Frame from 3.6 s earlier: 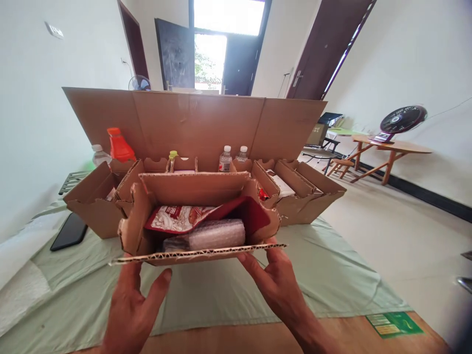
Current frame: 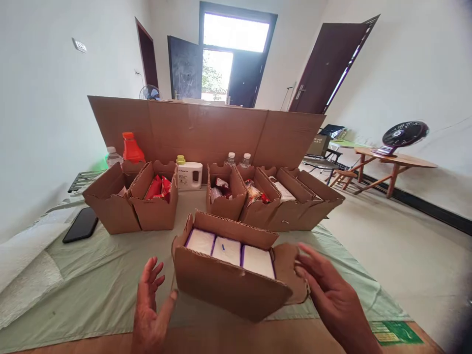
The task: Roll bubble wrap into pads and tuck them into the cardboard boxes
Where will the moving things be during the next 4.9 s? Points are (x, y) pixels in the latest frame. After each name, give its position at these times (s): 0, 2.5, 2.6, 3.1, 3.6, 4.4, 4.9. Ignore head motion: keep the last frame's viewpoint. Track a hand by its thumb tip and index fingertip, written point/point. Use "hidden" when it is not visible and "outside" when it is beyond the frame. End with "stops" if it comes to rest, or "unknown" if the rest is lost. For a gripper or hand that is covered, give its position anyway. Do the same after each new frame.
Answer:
cardboard box with white tissue packs: (232, 267) (234, 228) stops
short bubble wrap sheet: hidden (161, 292) (171, 306) (194, 288) (201, 301) (215, 274) (236, 211)
left hand: (168, 284)/(151, 260) (105, 338)/(120, 330) (115, 353)/(131, 342) (138, 330)/(159, 320) (161, 300)/(153, 296) (165, 265)/(164, 258) (206, 208)/(213, 214)

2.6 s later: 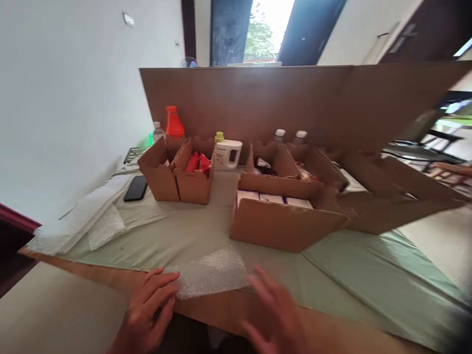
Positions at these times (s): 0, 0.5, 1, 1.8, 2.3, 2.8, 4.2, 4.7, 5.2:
cardboard box with white tissue packs: (280, 214) (280, 214) (280, 214) (280, 214) (280, 214) (280, 214) (213, 226) (218, 212) (232, 179)
short bubble wrap sheet: (210, 273) (235, 264) (239, 274) (265, 254) (282, 198) (282, 203) (211, 221) (220, 204) (234, 169)
left hand: (166, 294)/(178, 291) (182, 283)/(200, 281) (199, 265)/(191, 260) (210, 237)/(207, 231) (249, 189)/(255, 197) (253, 188)/(249, 193) unknown
right hand: (253, 309)/(252, 275) (285, 291)/(261, 275) (280, 282)/(284, 271) (320, 267)/(320, 255) (329, 202)/(325, 206) (335, 203)/(326, 199) (254, 209)/(257, 184) (246, 207)/(241, 191) (241, 220)/(239, 211)

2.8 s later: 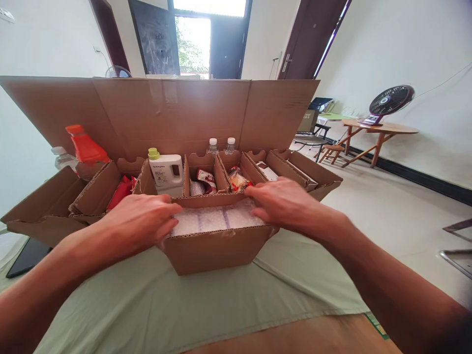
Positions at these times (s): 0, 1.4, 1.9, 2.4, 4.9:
cardboard box with white tissue packs: (216, 236) (135, 280) (143, 254) (166, 200) (164, 175)
short bubble wrap sheet: (215, 218) (143, 264) (149, 241) (169, 187) (168, 173)
right hand: (258, 207)/(252, 203) (186, 237)/(186, 204) (182, 233)/(173, 215) (189, 242)/(185, 231) unknown

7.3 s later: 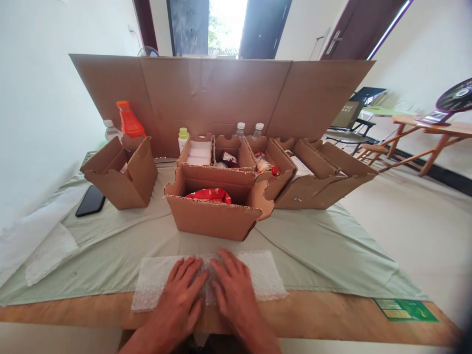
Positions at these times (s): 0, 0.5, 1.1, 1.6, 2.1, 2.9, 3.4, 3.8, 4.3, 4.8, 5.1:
long bubble wrap strip: (209, 279) (211, 278) (176, 281) (165, 267) (153, 250) (156, 263) (156, 279) (158, 277) (155, 274) (160, 305) (201, 288)
left hand: (190, 287)/(204, 270) (153, 269)/(153, 255) (129, 228)/(145, 222) (161, 305)/(176, 288) (151, 273)/(149, 250) (155, 299)/(161, 286) (149, 313)/(154, 297) (148, 306)/(152, 288) (135, 296)/(133, 279) (145, 305)/(162, 289) (167, 295)/(174, 262)
right hand: (227, 276)/(219, 259) (270, 265)/(271, 253) (220, 317)/(211, 283) (195, 329)/(187, 308) (181, 263)/(180, 245) (183, 282)/(172, 273) (180, 297)/(167, 294) (181, 304)/(167, 294) (178, 288)/(164, 277) (179, 315)/(184, 271) (223, 293)/(216, 283)

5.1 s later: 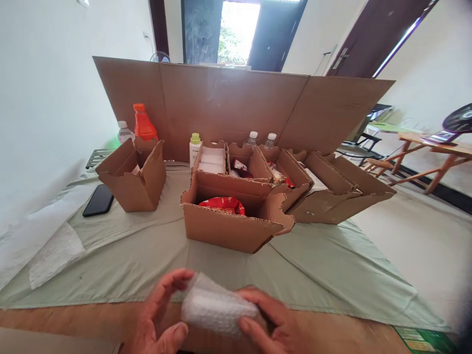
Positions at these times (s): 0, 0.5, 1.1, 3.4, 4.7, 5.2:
cardboard box with red snack bags: (231, 214) (233, 214) (232, 209) (170, 205) (173, 171) (173, 171)
cardboard box with red and pink packets: (133, 176) (133, 176) (133, 176) (133, 176) (137, 169) (129, 211)
long bubble wrap strip: (218, 307) (261, 203) (254, 210) (178, 218) hidden hidden
left hand: (184, 313)/(188, 275) (206, 233)/(218, 233) (192, 232)/(178, 203) unknown
right hand: (242, 314)/(232, 302) (263, 198)/(273, 205) (304, 210)/(302, 204) (191, 271)/(195, 231) (196, 235)/(190, 224) (206, 223)/(203, 219)

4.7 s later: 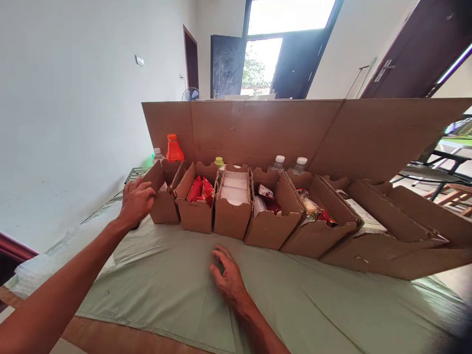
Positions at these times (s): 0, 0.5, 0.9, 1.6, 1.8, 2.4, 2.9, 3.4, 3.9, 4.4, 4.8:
cardboard box with red and pink packets: (162, 192) (151, 237) (155, 262) (239, 251) (254, 255) stops
long bubble wrap strip: (55, 256) (55, 256) (55, 256) (55, 256) (55, 256) (71, 239) (59, 248) outside outside outside outside
left hand: (154, 199)/(157, 197) (177, 276)/(187, 275) (80, 242)/(81, 229) (197, 261)/(193, 237) (200, 276)/(198, 250) (76, 255)/(69, 252) (87, 237)/(65, 250) (190, 310)/(173, 321) (165, 323)/(171, 299) (166, 284)/(176, 270) outside
right hand: (213, 268)/(207, 253) (224, 255)/(221, 249) (219, 264)/(216, 253) (257, 285)/(266, 266) (287, 294)/(294, 275) (282, 312)/(283, 297) (283, 317)/(280, 305) outside/(211, 309) outside/(228, 337) outside outside

